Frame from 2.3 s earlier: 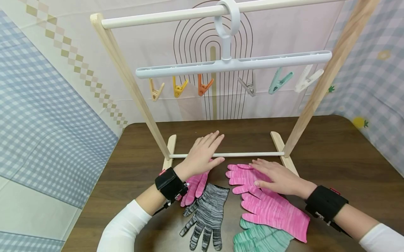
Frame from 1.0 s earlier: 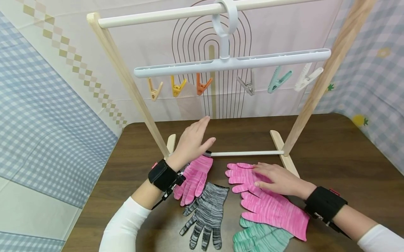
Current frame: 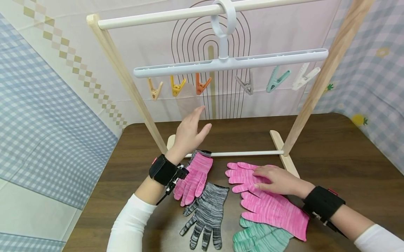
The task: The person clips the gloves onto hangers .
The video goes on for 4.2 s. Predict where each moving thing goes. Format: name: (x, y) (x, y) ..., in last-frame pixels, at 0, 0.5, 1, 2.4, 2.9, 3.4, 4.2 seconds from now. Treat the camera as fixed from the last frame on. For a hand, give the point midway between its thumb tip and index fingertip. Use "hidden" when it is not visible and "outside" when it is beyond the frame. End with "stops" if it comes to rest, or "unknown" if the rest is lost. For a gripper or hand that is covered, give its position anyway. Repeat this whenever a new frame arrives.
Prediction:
left hand: (209, 115) (207, 110) (204, 105) (198, 94) (200, 89) (201, 83) (203, 79)

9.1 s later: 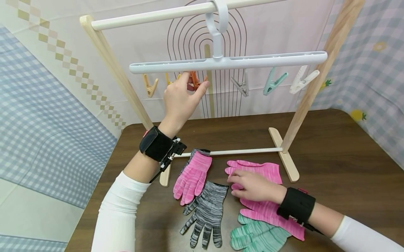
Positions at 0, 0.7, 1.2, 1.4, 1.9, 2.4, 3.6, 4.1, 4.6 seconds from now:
pink knit glove: (252, 170) (252, 170) (253, 170) (253, 170) (253, 171) (242, 173) (245, 187) stops
right hand: (231, 187) (230, 192) (239, 193) (243, 192) (242, 189) (242, 181) (241, 179) unknown

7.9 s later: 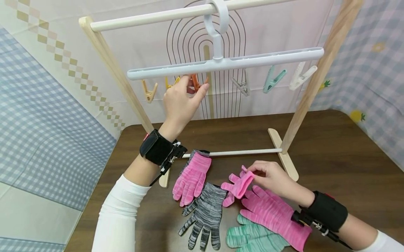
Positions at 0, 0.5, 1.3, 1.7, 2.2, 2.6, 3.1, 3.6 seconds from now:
pink knit glove: (239, 186) (243, 173) (244, 160) (238, 156) (230, 152) (226, 148) (224, 143) hidden
right hand: (248, 176) (250, 165) (250, 149) (244, 145) (238, 142) (234, 137) (232, 131) unknown

